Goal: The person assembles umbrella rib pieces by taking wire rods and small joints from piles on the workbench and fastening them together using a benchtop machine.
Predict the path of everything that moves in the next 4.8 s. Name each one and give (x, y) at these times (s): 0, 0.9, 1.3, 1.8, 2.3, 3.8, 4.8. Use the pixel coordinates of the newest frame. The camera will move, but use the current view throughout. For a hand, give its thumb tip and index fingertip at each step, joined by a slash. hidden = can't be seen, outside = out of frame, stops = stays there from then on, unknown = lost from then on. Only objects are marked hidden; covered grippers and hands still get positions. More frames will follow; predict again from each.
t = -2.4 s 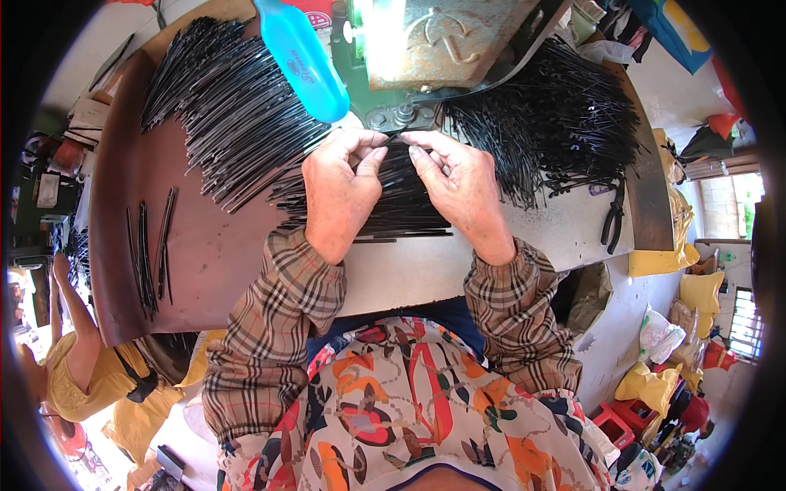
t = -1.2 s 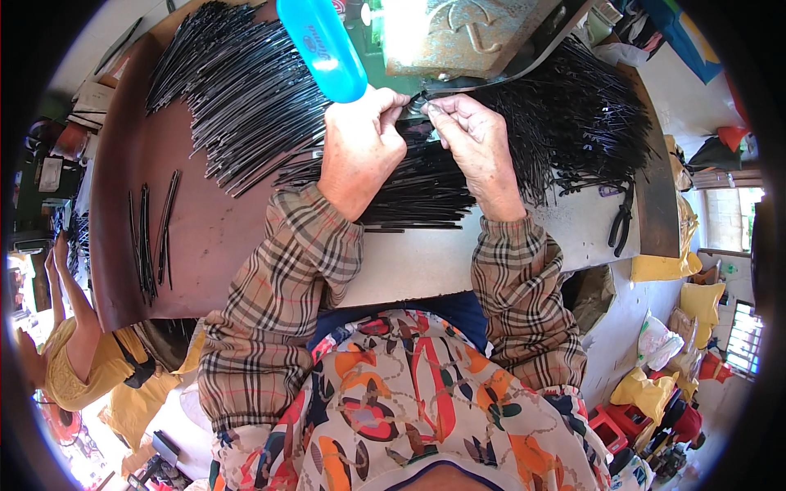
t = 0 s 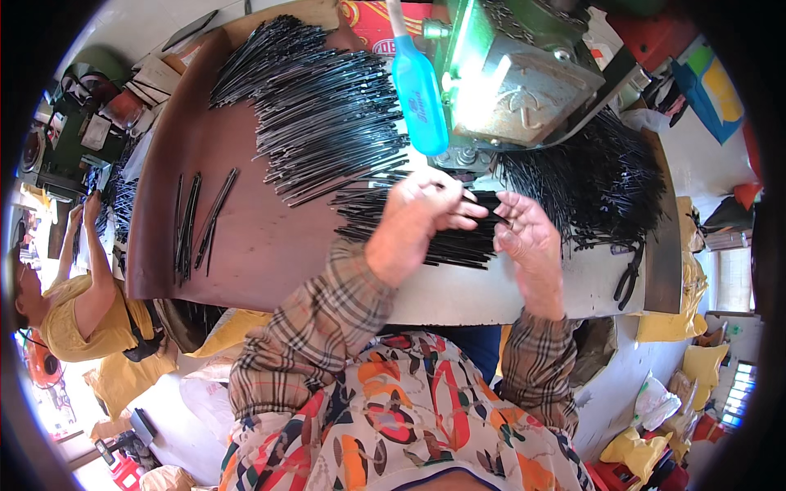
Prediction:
short black umbrella rib: (486, 209) (481, 217) (479, 205) (481, 206) (482, 201) (488, 191) (496, 176)
long black channel rib: hidden (358, 175) (407, 173) (429, 181) (428, 182) (444, 173) (421, 177)
left hand: (462, 188)/(465, 189) (359, 179)/(363, 172) (409, 175)/(425, 154) (434, 184)/(447, 167) (435, 186)/(446, 167) (437, 185)/(458, 157) (439, 175)/(440, 178)
right hand: (500, 227)/(501, 197) (473, 206)/(467, 198) (466, 189)/(454, 183) (472, 190)/(460, 185) (472, 186)/(461, 182) (479, 171)/(469, 171) (496, 165)/(491, 169)

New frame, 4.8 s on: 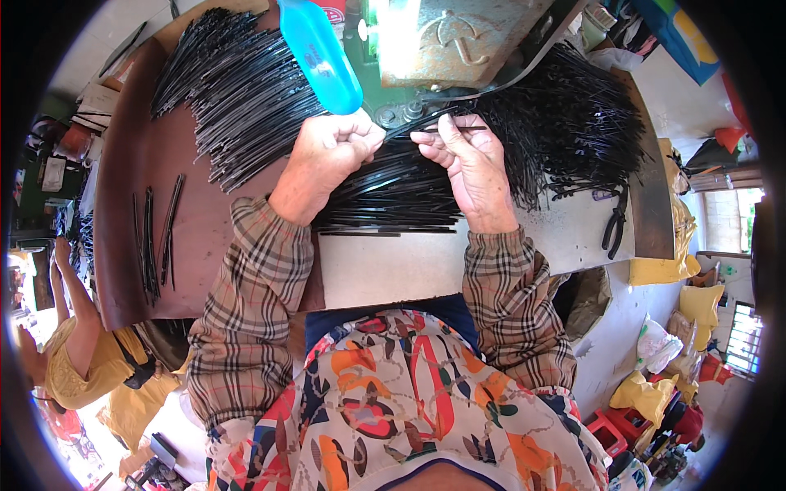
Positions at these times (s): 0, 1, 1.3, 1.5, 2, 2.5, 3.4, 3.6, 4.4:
short black umbrella rib: (450, 129) (455, 116) (461, 111) (459, 111) (460, 111) (458, 110) (351, 210) (375, 195) (385, 159)
long black channel rib: (362, 144) (369, 127) (382, 123) (381, 124) (383, 122) (372, 112) (381, 234) (382, 224) (383, 210)
left hand: (382, 138)/(384, 142) (387, 120)/(394, 116) (389, 119)/(398, 112) (395, 108)/(397, 114) (394, 107)/(398, 109) (390, 97)/(388, 107) (365, 219)/(371, 212) (368, 194)/(392, 186) (404, 160)/(403, 136)
right hand: (447, 117)/(443, 122) (453, 105)/(449, 108) (461, 100)/(457, 102) (461, 101)/(455, 103) (461, 100)/(456, 101) (455, 100)/(451, 99) (567, 170)/(566, 164) (601, 149)/(604, 145) (485, 146)/(489, 137)

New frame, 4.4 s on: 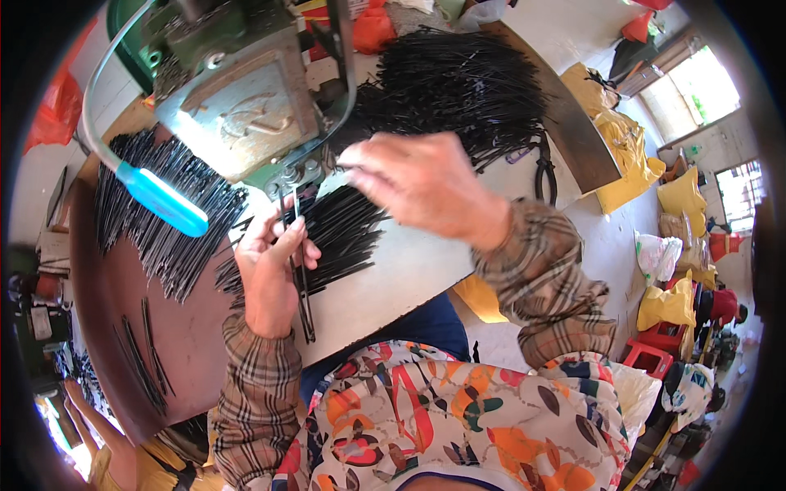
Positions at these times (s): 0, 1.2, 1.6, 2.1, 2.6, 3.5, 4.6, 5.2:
short black umbrella rib: (285, 227) (287, 195) (285, 199) (283, 211) (280, 201) (282, 203) (193, 300) (193, 311)
long black channel rib: (302, 273) (299, 237) (301, 253) (294, 261) (299, 251) (306, 252) (228, 342) (225, 346)
long thin black rod with end joint: hidden (333, 254) (342, 253) (342, 252) (319, 253) (329, 246) (442, 39) hidden
left hand: (299, 222)/(295, 198) (297, 192)/(294, 166) (298, 198)/(297, 171) (295, 247)/(301, 238) (298, 234)/(303, 223) (302, 227)/(311, 220) (208, 318)/(210, 311) (198, 318)/(206, 323)
right hand: (357, 178)/(357, 168) (298, 173)/(296, 182) (299, 171)/(301, 181) (297, 170)/(301, 176) (295, 177)/(297, 182) (298, 172)/(301, 179) (425, 38)/(439, 25) (399, 60)/(415, 54)

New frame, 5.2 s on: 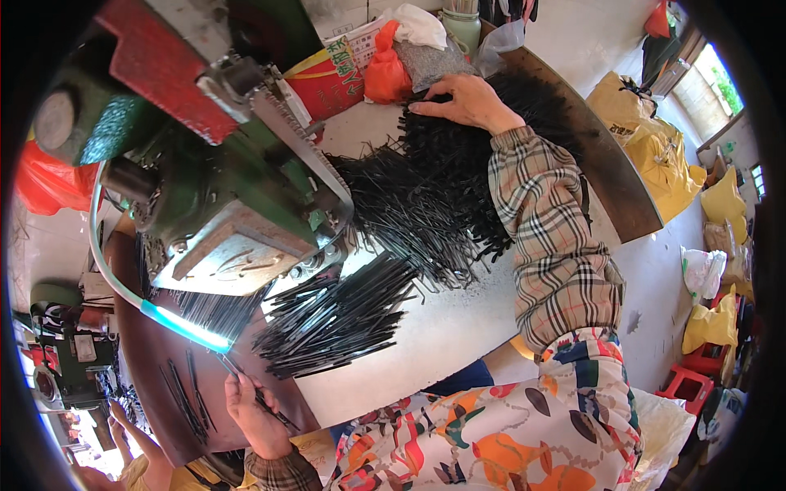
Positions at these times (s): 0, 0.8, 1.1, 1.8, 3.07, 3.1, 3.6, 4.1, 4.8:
short black umbrella rib: (236, 371) (218, 369) hidden hidden hidden hidden hidden hidden hidden
long black channel rib: (264, 400) (242, 396) (204, 383) hidden hidden hidden hidden hidden hidden
short black umbrella rib: hidden hidden hidden (360, 349) (318, 352) (318, 353) (327, 365) (329, 359) (278, 385)
small bunch of black ribs: (199, 390) (199, 390) (203, 391) (188, 403) stops
left hand: (241, 377)/(248, 380) (233, 389)/(231, 374) (211, 389)/(195, 375) (311, 387)/(304, 381) (324, 350)/(329, 345) (323, 351)/(327, 346) (326, 360)/(323, 351) (329, 355)/(325, 340) (289, 394)/(271, 379)
right hand: (417, 113)/(435, 100) (446, 83)/(451, 63) (461, 91)/(456, 61) (377, 353)/(372, 339) (379, 307)/(385, 291) (386, 291)/(393, 273) (400, 222)/(409, 210) (414, 215)/(417, 209) (470, 245)/(470, 227)

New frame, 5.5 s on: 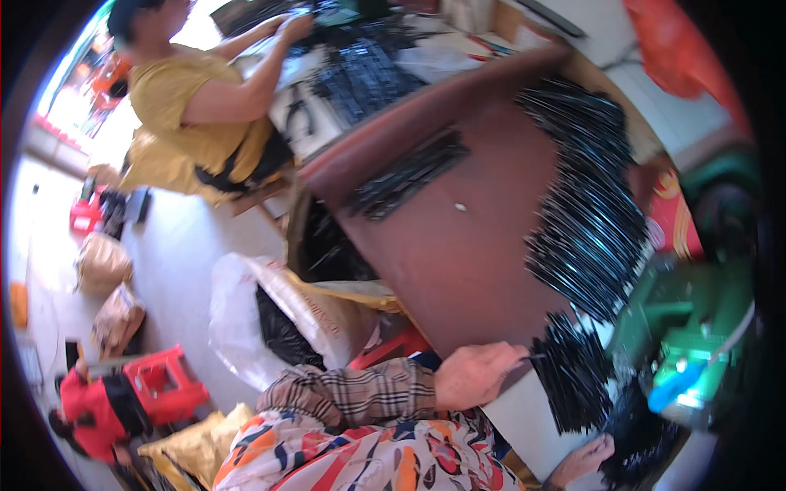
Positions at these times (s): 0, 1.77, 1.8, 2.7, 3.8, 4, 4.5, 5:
short black umbrella rib: (518, 360) (504, 345) (503, 343) (597, 365) (591, 362) (592, 363) (610, 355) (617, 363)
thin hooked wire: hidden (601, 430) (601, 428) (613, 392) (609, 387) (608, 384) (620, 366) (621, 365)
left hand: (508, 375)/(528, 355) (504, 346)/(513, 341) (501, 345)/(510, 340) (595, 370)/(602, 367) (589, 366)/(598, 358) (591, 366)/(600, 359) (609, 355)/(620, 351) (604, 361)/(626, 365)
right hand: (605, 436)/(610, 434) (598, 433)/(602, 431) (598, 433)/(602, 431) (608, 403)/(614, 393) (604, 399)/(611, 389) (604, 396)/(610, 387) (617, 373)/(618, 366) (618, 373)/(618, 367)

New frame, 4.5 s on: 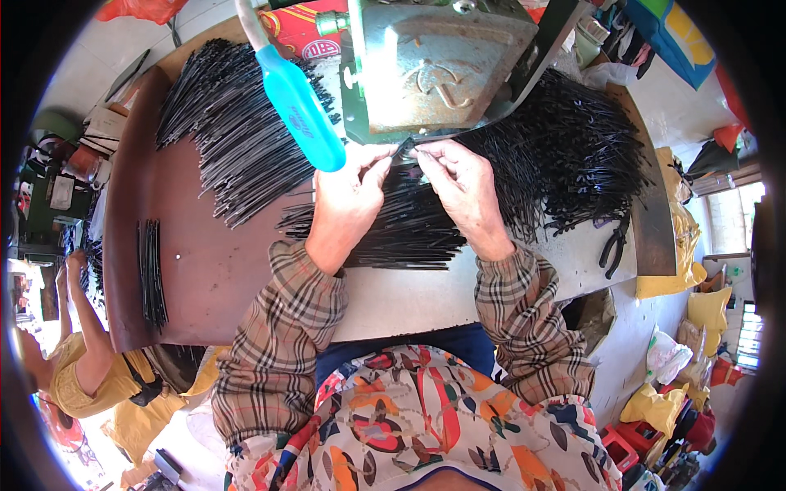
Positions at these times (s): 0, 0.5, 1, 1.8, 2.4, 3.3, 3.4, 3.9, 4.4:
short black umbrella rib: (386, 162) (391, 160) (397, 157) (430, 189) (442, 190) (433, 195) stops
left hand: (383, 165)/(390, 147) (378, 176)/(400, 148) (387, 165)/(398, 152) (413, 179)/(415, 174) (348, 196)/(349, 181) (315, 189)/(315, 184) (313, 192)/(314, 183) (306, 183)/(302, 174) (299, 177)/(297, 168)
right hand: (420, 159)/(416, 154) (423, 157)/(421, 153) (423, 156)/(421, 152) (458, 189)/(453, 169) (440, 172)/(436, 174) unknown

